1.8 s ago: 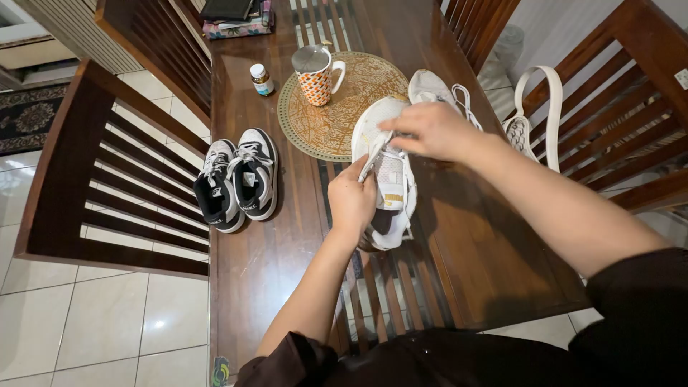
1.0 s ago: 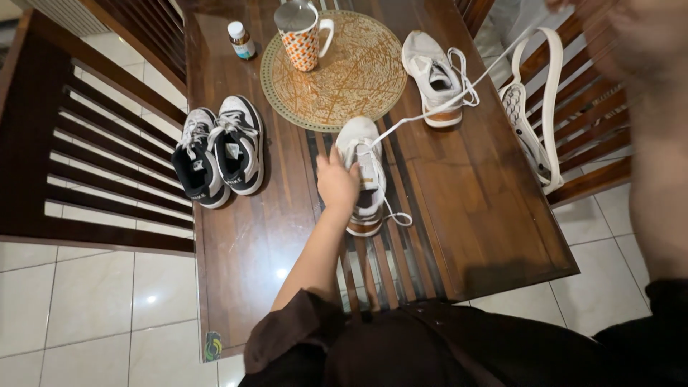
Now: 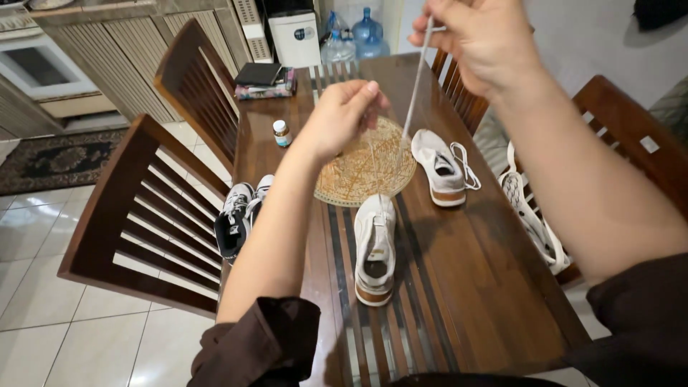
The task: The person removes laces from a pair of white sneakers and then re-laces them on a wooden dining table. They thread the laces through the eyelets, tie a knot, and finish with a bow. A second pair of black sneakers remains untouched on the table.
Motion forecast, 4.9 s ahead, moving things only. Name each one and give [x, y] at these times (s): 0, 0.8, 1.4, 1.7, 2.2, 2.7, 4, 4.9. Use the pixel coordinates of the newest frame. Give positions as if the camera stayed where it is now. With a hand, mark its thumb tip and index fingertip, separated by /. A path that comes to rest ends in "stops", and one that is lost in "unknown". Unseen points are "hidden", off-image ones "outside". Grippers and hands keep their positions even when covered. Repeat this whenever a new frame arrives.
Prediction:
white shoelace: [404, 140] [399, 233] [399, 241] stops
left hand: [377, 79]/[386, 103] [374, 233]/[364, 222] [367, 225]/[369, 223] stops
right hand: outside/[432, 1] [384, 179]/[381, 177] [381, 215]/[381, 212] [381, 217]/[380, 214] [382, 217]/[380, 214] [383, 216]/[381, 214] [382, 217]/[380, 214] [376, 221]/[373, 215]

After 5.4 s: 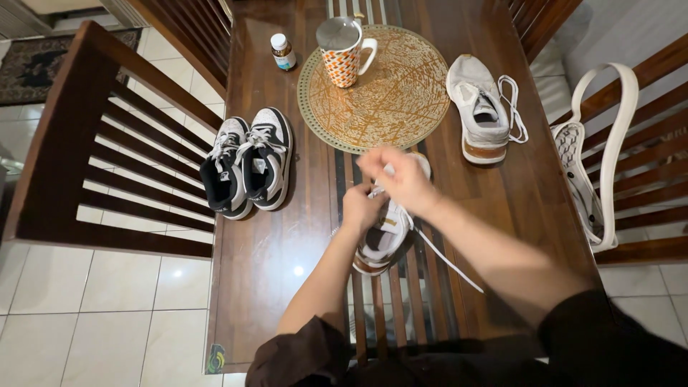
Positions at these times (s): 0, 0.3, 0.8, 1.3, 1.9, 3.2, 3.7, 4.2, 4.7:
white sneaker with tan heel: [388, 217] [393, 207] [393, 232] [384, 220] [384, 220] [382, 211] stops
white shoelace: [407, 215] [410, 184] [395, 234] [395, 215] [409, 150] [385, 215] stops
left hand: [384, 194]/[379, 191] [381, 192]/[378, 189] [384, 244]/[379, 262] [281, 237]/[288, 264] outside/[467, 6] [372, 195]/[373, 193] stops
right hand: [368, 166]/[366, 163] [478, 20]/[460, 29] [427, 160]/[414, 147] [446, 240]/[443, 241] [478, 18]/[459, 19] [389, 192]/[388, 188] stops

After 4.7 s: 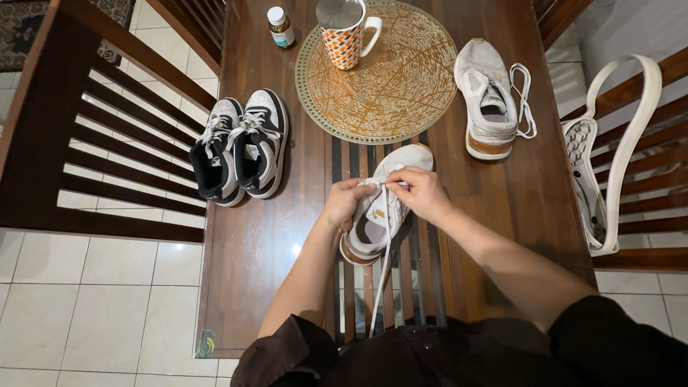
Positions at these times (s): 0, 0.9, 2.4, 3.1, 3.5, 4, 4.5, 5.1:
white shoelace: [386, 207] [387, 208] [384, 205] [383, 203] [385, 187] [372, 183] [374, 209] [400, 230]
left hand: [373, 186]/[377, 183] [370, 185]/[375, 183] [367, 174]/[368, 170] [370, 189]/[364, 183] [345, 143]/[347, 135] [212, 172]/[209, 169] [266, 221]/[267, 219] [547, 89]/[571, 76]
right hand: [389, 185]/[390, 180] [387, 184]/[389, 182] [390, 188]/[389, 181] [380, 185]/[380, 181] [390, 200]/[408, 171] [406, 210]/[401, 203] [398, 237]/[389, 232] unknown

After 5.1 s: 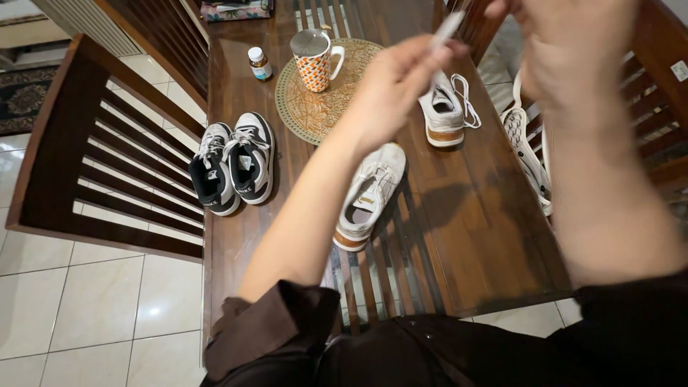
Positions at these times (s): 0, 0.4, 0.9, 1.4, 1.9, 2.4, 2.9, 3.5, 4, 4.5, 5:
white sneaker with tan heel: [370, 196] [371, 200] [380, 204] [381, 202] [378, 202] [378, 204] [380, 201] [382, 203] [388, 201] [401, 210] [394, 229]
white shoelace: [383, 170] [382, 181] [383, 184] [385, 181] [383, 183] [386, 189] [391, 186] [389, 188] [414, 179] [439, 183] [426, 191]
left hand: [452, 53]/[466, 49] [380, 144]/[379, 145] [385, 189]/[385, 189] [386, 194]/[387, 193] [385, 189]/[387, 187] [384, 192]/[389, 188] [388, 189]/[389, 186] [390, 196]/[392, 168] [381, 222]/[358, 191] [389, 203]/[387, 196] [380, 224]/[378, 220]

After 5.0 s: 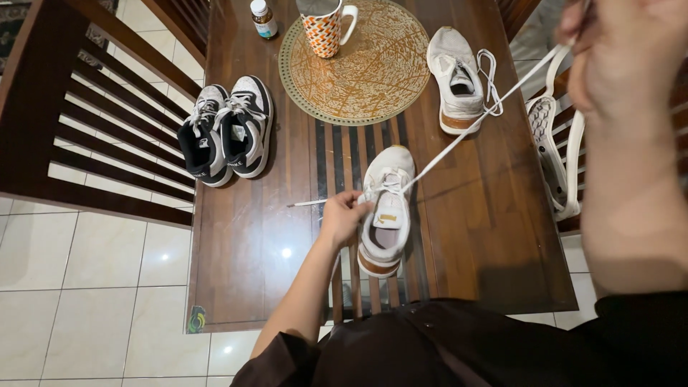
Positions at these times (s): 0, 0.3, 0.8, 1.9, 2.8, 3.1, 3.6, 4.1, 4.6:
white shoelace: [419, 177] [398, 197] [375, 196] [373, 195] [368, 197] [367, 197] [326, 203] [390, 184] [409, 185]
left hand: [372, 204]/[370, 200] [371, 206]/[373, 203] [369, 206]/[373, 205] [367, 205]/[372, 201] [366, 207]/[363, 199] [363, 205]/[363, 201] [162, 202]/[155, 205] [346, 238]/[335, 224] [392, 227]/[393, 222]
right hand: outside/[579, 6] [406, 156]/[404, 151] [388, 195]/[388, 192] [381, 199]/[379, 195] [376, 203]/[373, 198] [375, 201]/[373, 196] [369, 192]/[374, 196] [442, 47]/[428, 46] [446, 93]/[436, 86]

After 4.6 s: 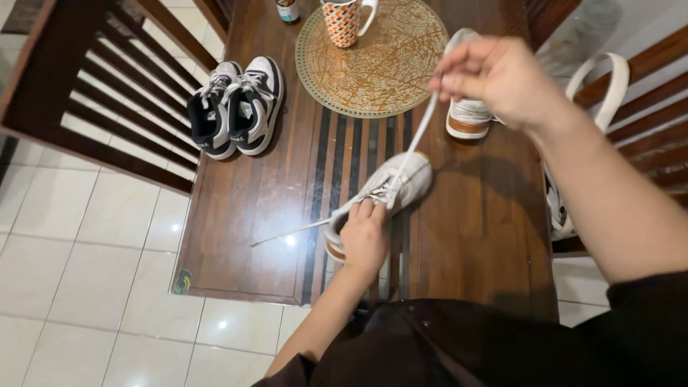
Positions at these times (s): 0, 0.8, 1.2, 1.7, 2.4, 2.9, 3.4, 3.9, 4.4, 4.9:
white sneaker with tan heel: [381, 202] [382, 203] [384, 197] [368, 194] [384, 202] [402, 208] stops
white shoelace: [399, 175] [387, 204] [388, 201] [381, 200] [373, 174] [394, 186] [424, 178] [447, 176] [434, 180] [427, 175]
left hand: [381, 218]/[384, 212] [372, 213]/[373, 210] [372, 201]/[372, 201] [368, 195]/[363, 194] [387, 216]/[381, 213] [376, 201]/[365, 208] [429, 143]/[430, 147] [457, 166]/[456, 170] [422, 169]/[426, 171] [426, 168]/[427, 167]
right hand: [444, 86]/[436, 79] [392, 203]/[388, 197] [388, 196]/[384, 194] [382, 193]/[379, 187] [419, 58]/[418, 57] [439, 153]/[451, 141] [444, 191]/[437, 190] [473, 158]/[469, 160] [446, 173]/[451, 175] [439, 166]/[431, 170]

